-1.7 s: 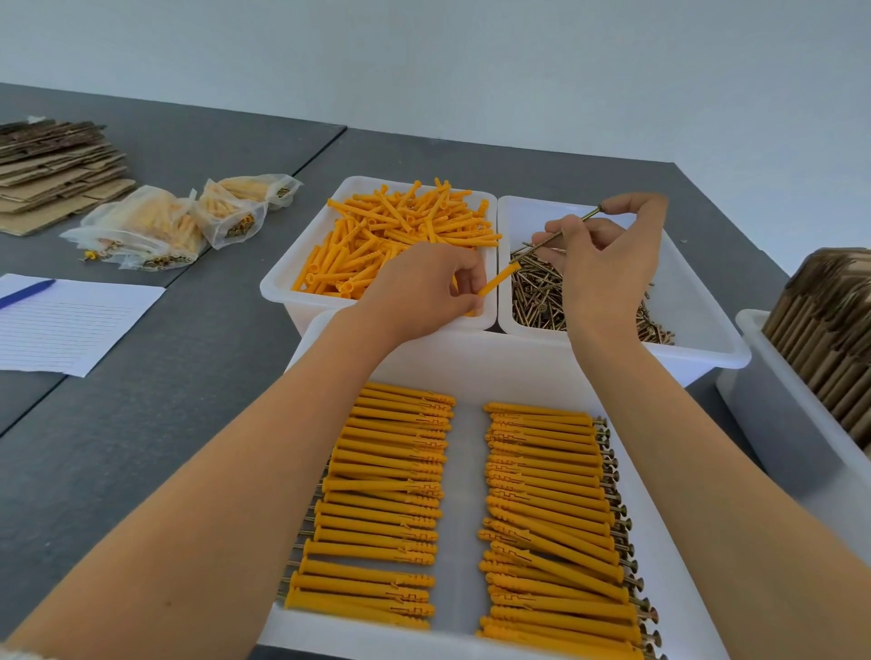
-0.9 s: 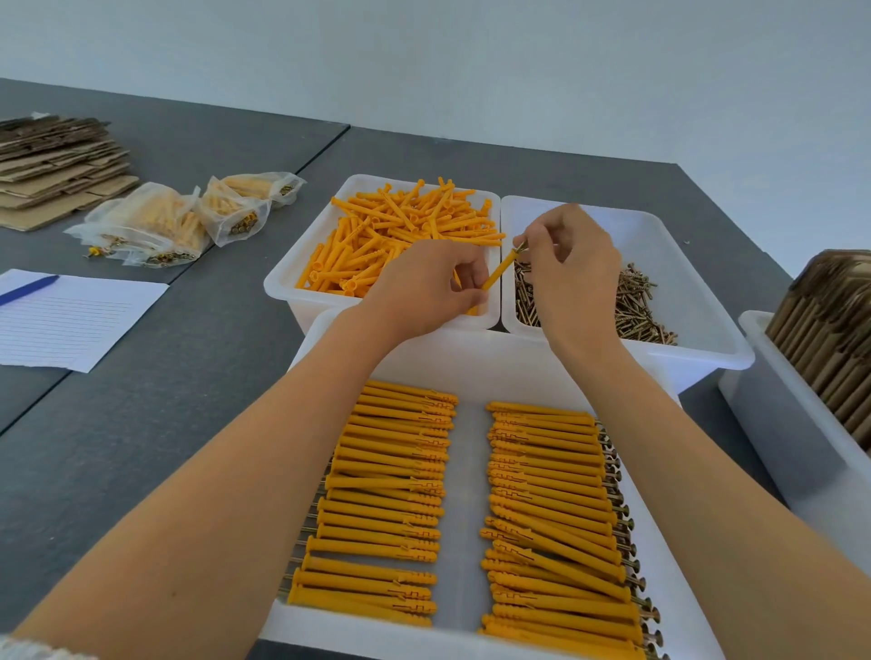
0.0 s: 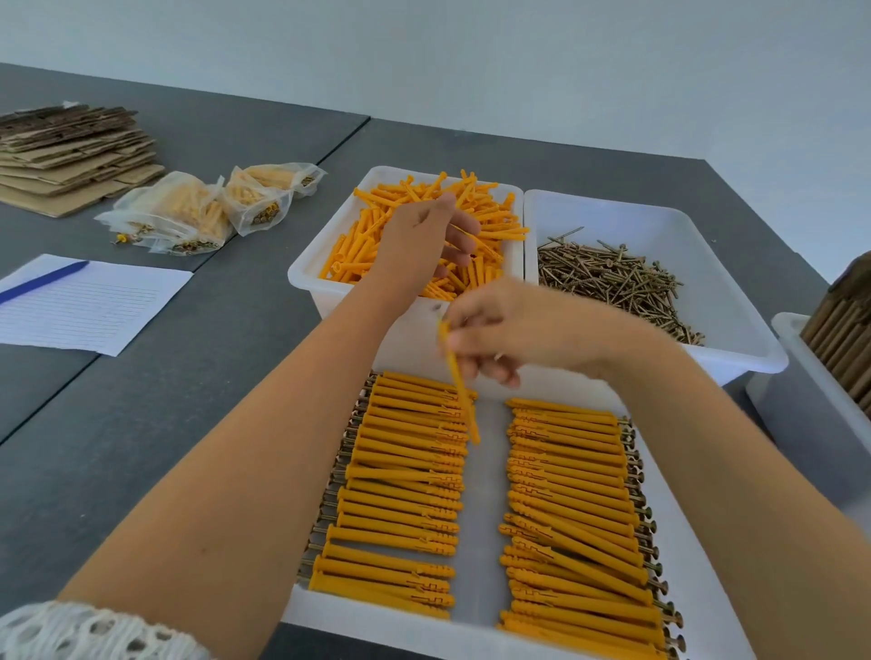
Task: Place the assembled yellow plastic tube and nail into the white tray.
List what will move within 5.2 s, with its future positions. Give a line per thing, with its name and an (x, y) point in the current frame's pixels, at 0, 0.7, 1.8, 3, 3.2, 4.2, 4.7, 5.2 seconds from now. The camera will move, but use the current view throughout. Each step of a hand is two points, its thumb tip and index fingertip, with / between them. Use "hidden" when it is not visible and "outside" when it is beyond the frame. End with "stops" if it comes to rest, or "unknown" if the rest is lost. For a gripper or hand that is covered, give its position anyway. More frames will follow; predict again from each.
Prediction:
yellow plastic tube: (460, 384) hidden (404, 474) hidden hidden hidden hidden hidden
yellow plastic tube: hidden hidden hidden hidden hidden (492, 253) (486, 267) (492, 271)
long metal nail: hidden hidden hidden hidden hidden hidden (522, 250) (489, 267)
left hand: (445, 194)/(475, 235) (451, 212)/(477, 235) (456, 218)/(481, 240) (493, 291)/(505, 291) (486, 281)/(501, 284) (484, 263)/(494, 257) (479, 272)/(494, 267) (476, 272)/(490, 277)
right hand: (445, 339)/(454, 360) (363, 460)/(376, 459) (352, 450)/(392, 433) (544, 300)/(566, 325) (534, 270)/(560, 313) (609, 243)/(610, 215) (563, 269)/(576, 237) (488, 272)/(480, 274)

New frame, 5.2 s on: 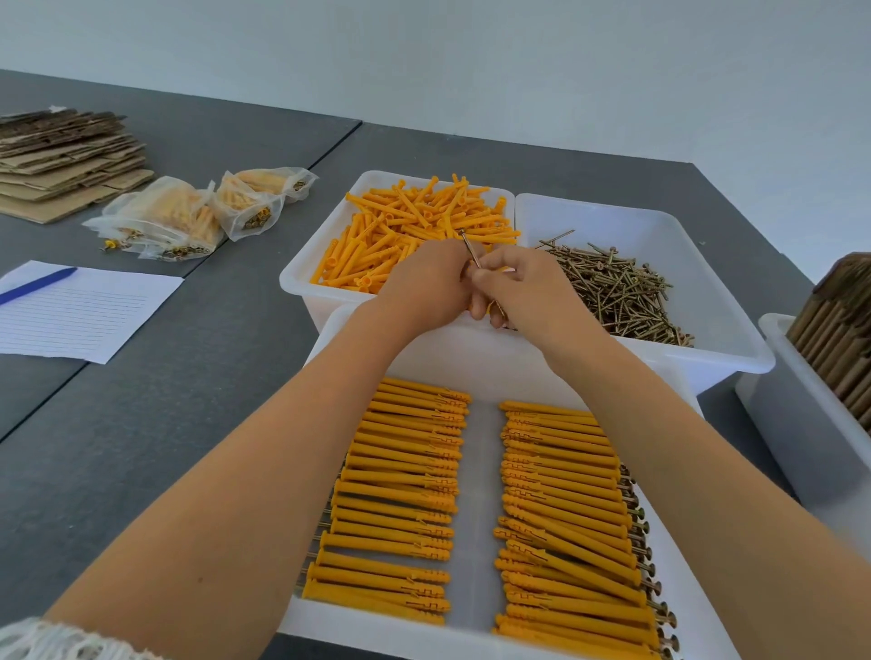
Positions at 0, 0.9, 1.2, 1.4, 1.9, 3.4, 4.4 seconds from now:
yellow plastic tube: (485, 275) (497, 282) (496, 282) (496, 281) (496, 278) (423, 432) hidden
long metal nail: (480, 271) (568, 245) (568, 242) (568, 243) (512, 258) (408, 413) hidden
left hand: (468, 275)/(482, 280) (494, 286)/(499, 278) (494, 287)/(499, 280) (494, 287)/(499, 284) (497, 283)/(499, 279) (433, 214)/(462, 231) (437, 220)/(465, 237)
right hand: (480, 276)/(472, 278) (587, 234)/(552, 248) (589, 232)/(555, 245) (590, 231)/(553, 244) (518, 255)/(504, 269) (412, 422)/(425, 429) (357, 502)/(387, 477)

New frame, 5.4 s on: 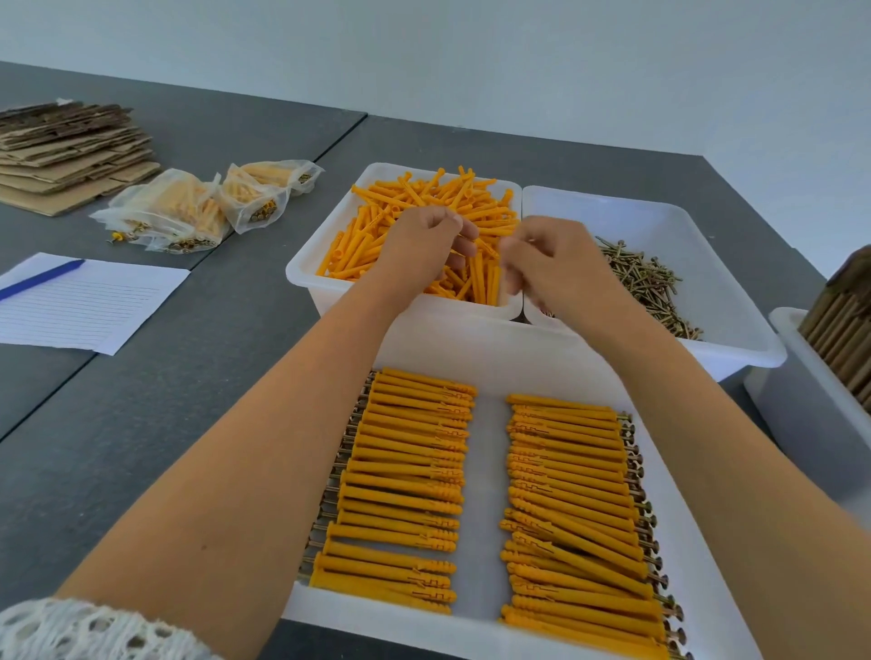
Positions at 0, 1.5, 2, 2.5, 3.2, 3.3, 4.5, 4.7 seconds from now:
yellow plastic tube: hidden hidden (488, 267) (488, 266) (519, 236) (518, 233) hidden hidden
long metal nail: hidden (551, 242) (568, 223) (559, 227) (540, 208) (540, 200) hidden hidden
left hand: (448, 216)/(474, 235) (484, 296)/(472, 304) (493, 249)/(509, 263) (499, 256)/(510, 267) (526, 217)/(547, 229) (527, 208)/(554, 219) (451, 180)/(480, 188) (471, 197)/(491, 203)
right hand: (504, 247)/(506, 274) (553, 249)/(537, 261) (578, 218)/(566, 220) (574, 223)/(557, 224) (512, 237)/(502, 254) (514, 232)/(507, 254) unknown

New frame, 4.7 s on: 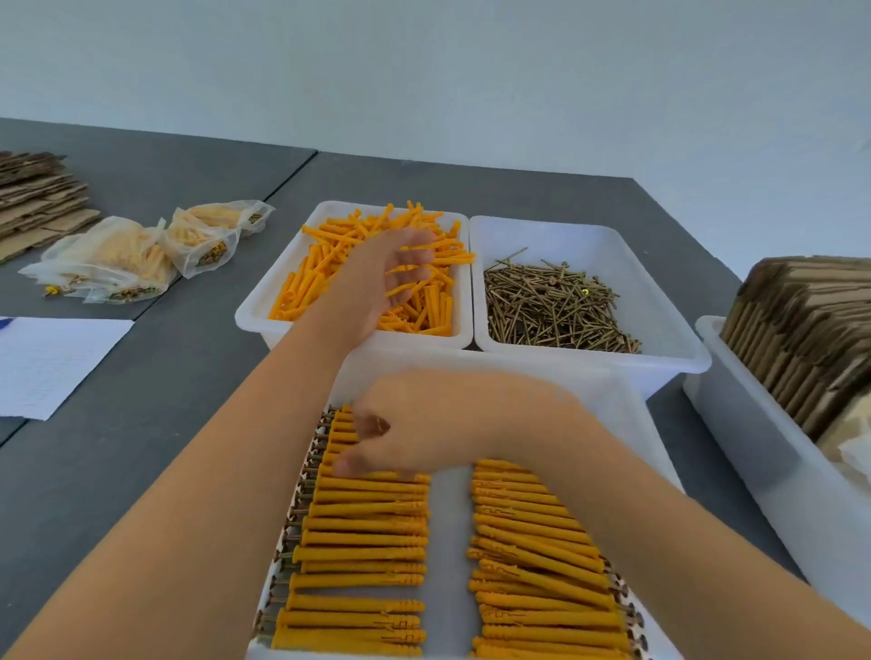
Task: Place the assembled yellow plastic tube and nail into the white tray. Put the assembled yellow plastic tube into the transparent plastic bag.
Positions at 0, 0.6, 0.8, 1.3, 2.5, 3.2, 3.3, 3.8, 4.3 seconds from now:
transparent plastic bag: hidden outside outside outside (540, 522) (545, 427) (548, 413) (470, 503) (441, 473)
left hand: (416, 234)/(436, 238) (443, 284)/(467, 301) (453, 278)/(481, 297) (607, 349)/(672, 392) (484, 429)/(534, 501) (495, 418)/(546, 424) (516, 423)/(554, 403) (375, 409)/(240, 301) (472, 536)/(512, 358)
right hand: (346, 444)/(377, 440) (817, 545)/(805, 521) outside outside outside/(841, 582) (751, 632)/(628, 503) (673, 517)/(633, 557) (647, 394)/(554, 394) (557, 390)/(491, 419)

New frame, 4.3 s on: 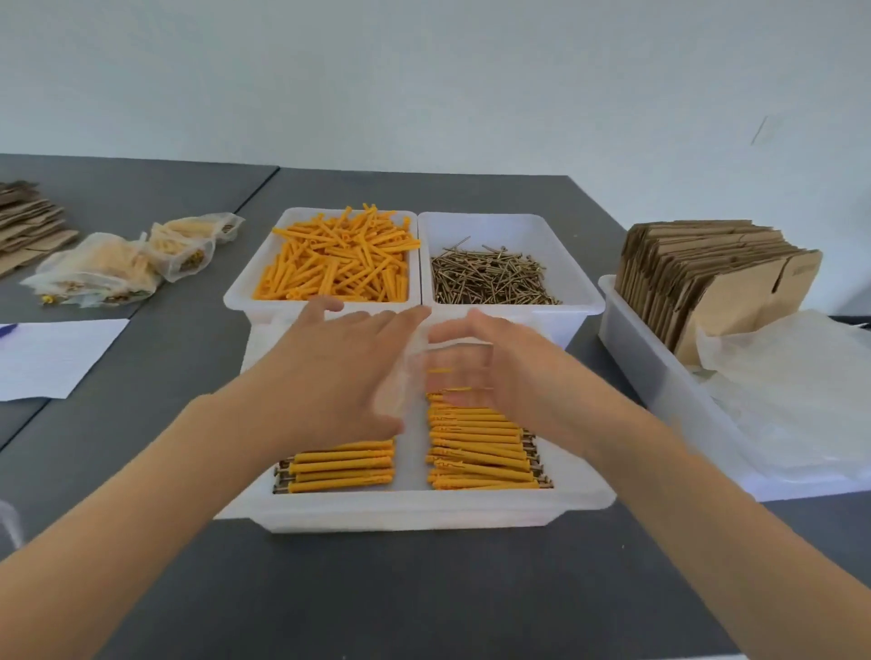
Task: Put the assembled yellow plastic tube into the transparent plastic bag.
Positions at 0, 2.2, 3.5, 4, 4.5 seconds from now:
transparent plastic bag: (388, 374) (309, 376) (302, 378) (327, 388) (326, 385)
bunch of yellow tubes with nails: hidden hidden (395, 385) (360, 270) (351, 326)
left hand: (415, 422)/(434, 296) (362, 342)/(312, 264) (311, 324)/(307, 279) (342, 349)/(327, 299) (347, 343)/(354, 315)
right hand: (459, 307)/(421, 338) (410, 204)/(396, 226) (384, 388)/(395, 397) (344, 281)/(343, 295) (351, 312)/(346, 338)

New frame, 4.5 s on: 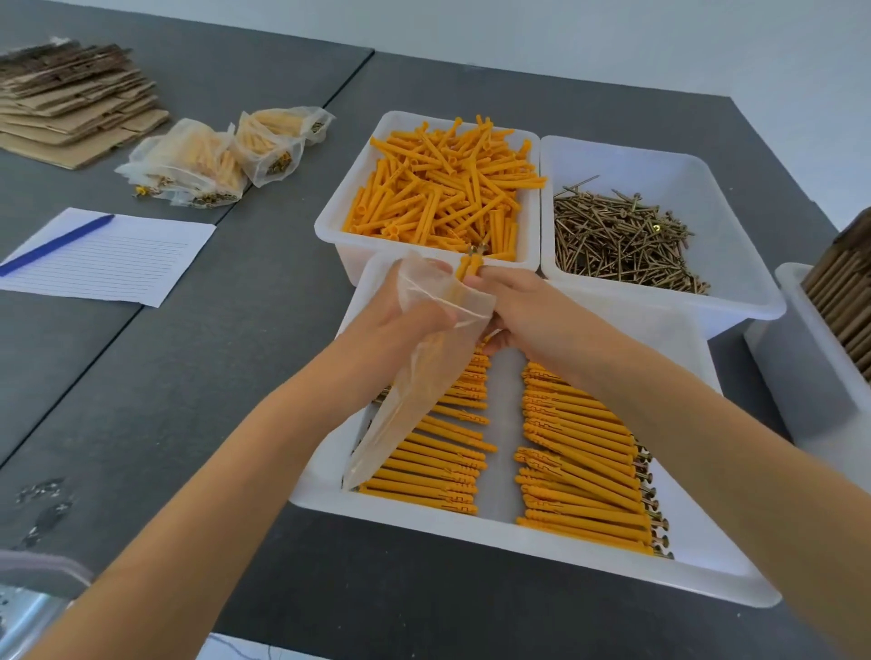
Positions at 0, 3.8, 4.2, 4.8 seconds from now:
transparent plastic bag: (425, 361) hidden (418, 342) (414, 343)
bunch of yellow tubes with nails: hidden (482, 371) (558, 196) hidden
right hand: (461, 272)/(452, 304) (458, 358)/(462, 344) (539, 193)/(530, 209) (511, 197)/(471, 239)

